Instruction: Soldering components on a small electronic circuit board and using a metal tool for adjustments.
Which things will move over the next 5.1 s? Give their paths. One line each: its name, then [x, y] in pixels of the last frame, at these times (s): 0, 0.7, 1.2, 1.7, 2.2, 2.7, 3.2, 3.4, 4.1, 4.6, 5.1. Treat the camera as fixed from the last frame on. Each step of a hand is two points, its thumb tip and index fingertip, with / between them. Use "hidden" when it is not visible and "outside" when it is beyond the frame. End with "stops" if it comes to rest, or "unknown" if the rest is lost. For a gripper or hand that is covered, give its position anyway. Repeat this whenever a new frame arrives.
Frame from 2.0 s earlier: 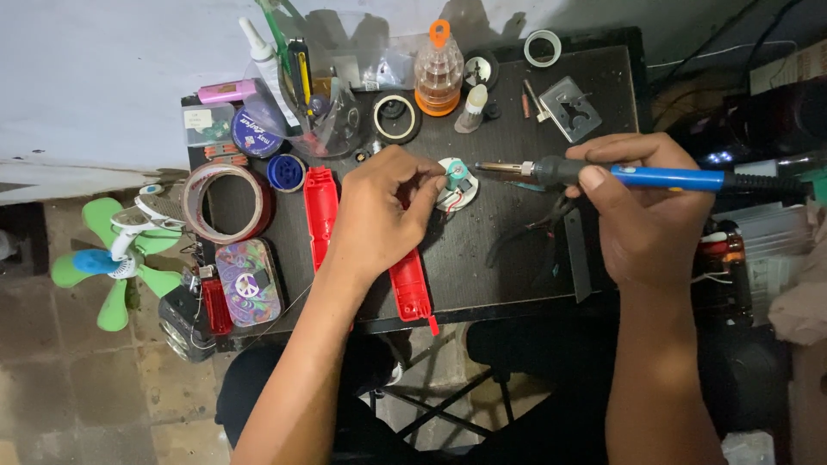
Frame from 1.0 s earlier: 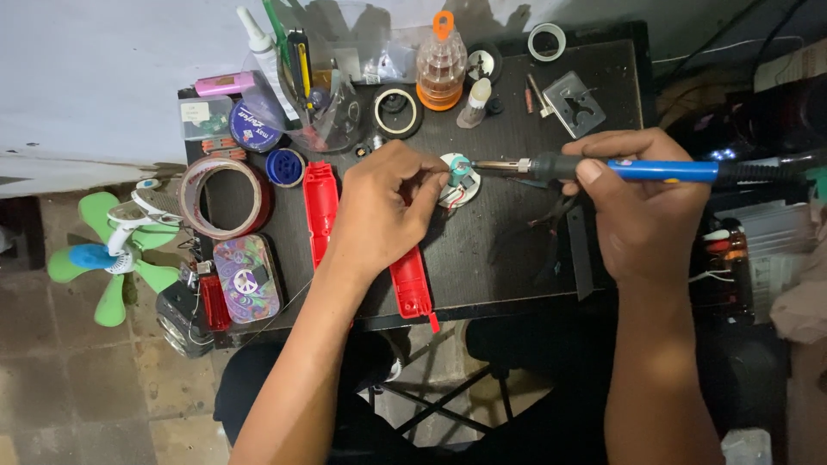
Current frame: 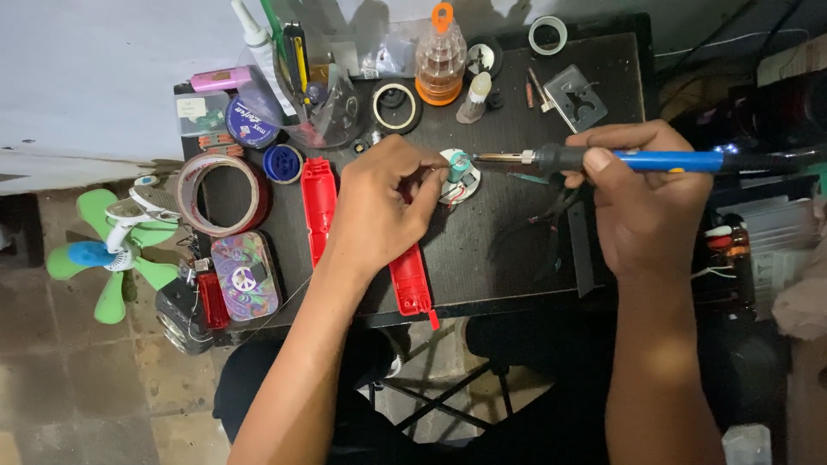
blue soldering iron: [607, 160] [613, 160] [609, 159] [605, 159] [603, 159] [607, 163] [648, 160] [664, 159] stops
red and black wires with small switch: [456, 186] [461, 214] [460, 256] stops
left hand: [437, 171]/[444, 174] [431, 196]/[445, 201] [454, 190]/[445, 152] [462, 178]/[455, 158] [462, 179]/[452, 160] [462, 180]/[452, 161] [454, 188]/[461, 142] [455, 178]/[460, 148] [460, 184]/[466, 140] [457, 175]/[460, 138] [449, 167]/[454, 135]
right hand: [586, 155]/[585, 148] [594, 155]/[595, 153] [591, 152]/[590, 150] [587, 152]/[590, 149] [584, 155]/[585, 150] [585, 156]/[590, 153] [626, 155]/[632, 151] [643, 153]/[649, 150] stops

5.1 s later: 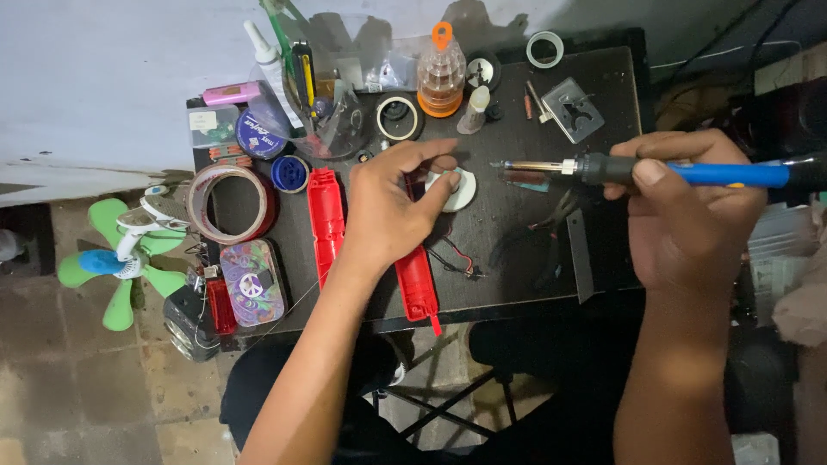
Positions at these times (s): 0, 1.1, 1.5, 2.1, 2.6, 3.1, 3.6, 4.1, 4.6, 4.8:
blue soldering iron: [655, 171] [673, 173] [672, 171] [664, 173] [651, 171] [655, 170] [677, 215] [685, 215] [669, 203] [663, 192]
red and black wires with small switch: [461, 265] [472, 270] [471, 261] [459, 220] [456, 191] [467, 226] [470, 249] [439, 222] stops
left hand: [451, 176]/[456, 146] [472, 271]/[474, 258] [462, 254]/[468, 250] [435, 202]/[442, 199] [429, 181]/[441, 170] [449, 214]/[452, 207] [466, 223]/[470, 220] [444, 191]/[445, 196] [443, 180]/[447, 173] [443, 178]/[445, 172]
right hand: [636, 167]/[640, 164] [655, 166]/[659, 163] [654, 165]/[659, 162] [646, 165]/[652, 162] [635, 165]/[640, 159] [639, 164]/[643, 163] [652, 222]/[654, 202] [647, 210]/[662, 203] [649, 208]/[652, 192] [643, 204]/[652, 181]

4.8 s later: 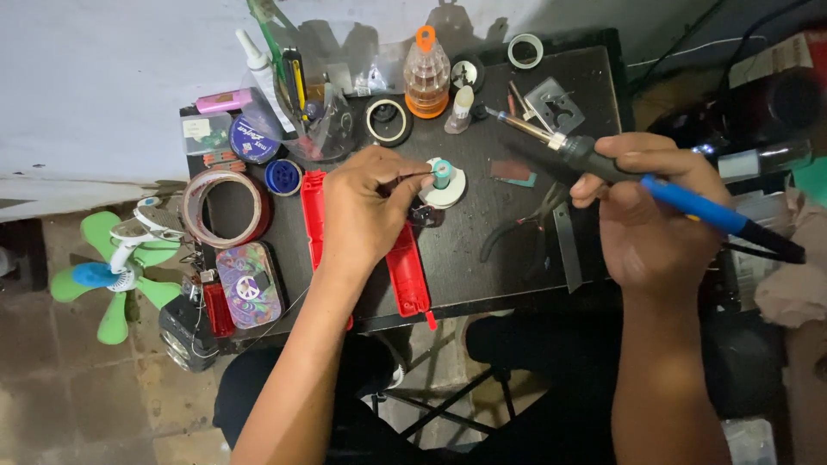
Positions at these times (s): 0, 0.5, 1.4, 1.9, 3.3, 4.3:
blue soldering iron: [633, 178] [620, 174] [628, 167] [626, 168] [634, 169] [653, 169]
red and black wires with small switch: [426, 213] [426, 214] [420, 230] [429, 215] [436, 219] [447, 263]
left hand: [429, 176]/[430, 169] [429, 175]/[430, 171] [422, 205]/[424, 203] [425, 182]/[431, 180] [435, 198]/[429, 193] [443, 284]/[445, 267]
right hand: [616, 190]/[623, 169] [600, 184]/[604, 150] [610, 178]/[617, 149] [607, 179]/[616, 151] [614, 178]/[622, 152] [633, 170]/[640, 145]

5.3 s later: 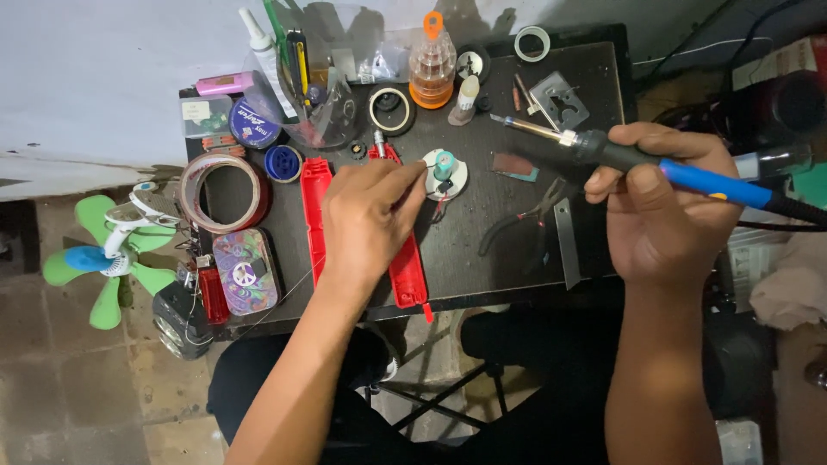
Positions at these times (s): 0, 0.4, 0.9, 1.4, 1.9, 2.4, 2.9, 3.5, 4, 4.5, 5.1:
blue soldering iron: [653, 165] [642, 164] [589, 140] [581, 138] [580, 138] [577, 139] [575, 140] [574, 140] [582, 139] stops
right hand: [631, 169]/[637, 142] [623, 162]/[618, 137] [580, 134]/[585, 122] [573, 133]/[577, 116] [572, 133]/[576, 118] [567, 133]/[572, 118] [564, 135]/[569, 120] [563, 135]/[568, 122] [571, 134]/[577, 120] stops

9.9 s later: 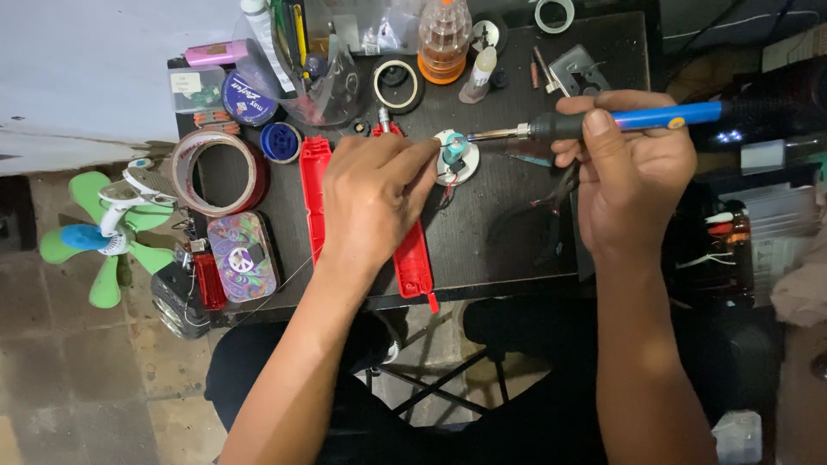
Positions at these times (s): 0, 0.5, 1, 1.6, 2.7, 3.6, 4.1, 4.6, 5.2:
blue soldering iron: [602, 123] [605, 122] [604, 123] [607, 123] [604, 124] [607, 122] [613, 121] [617, 119] [622, 119]
right hand: [590, 114]/[597, 101] [595, 116]/[603, 102] [591, 114]/[598, 103] [596, 114]/[603, 103] [592, 115]/[596, 105] [598, 114]/[602, 101] [607, 111]/[611, 101] [609, 111]/[617, 100] [611, 110]/[618, 102]

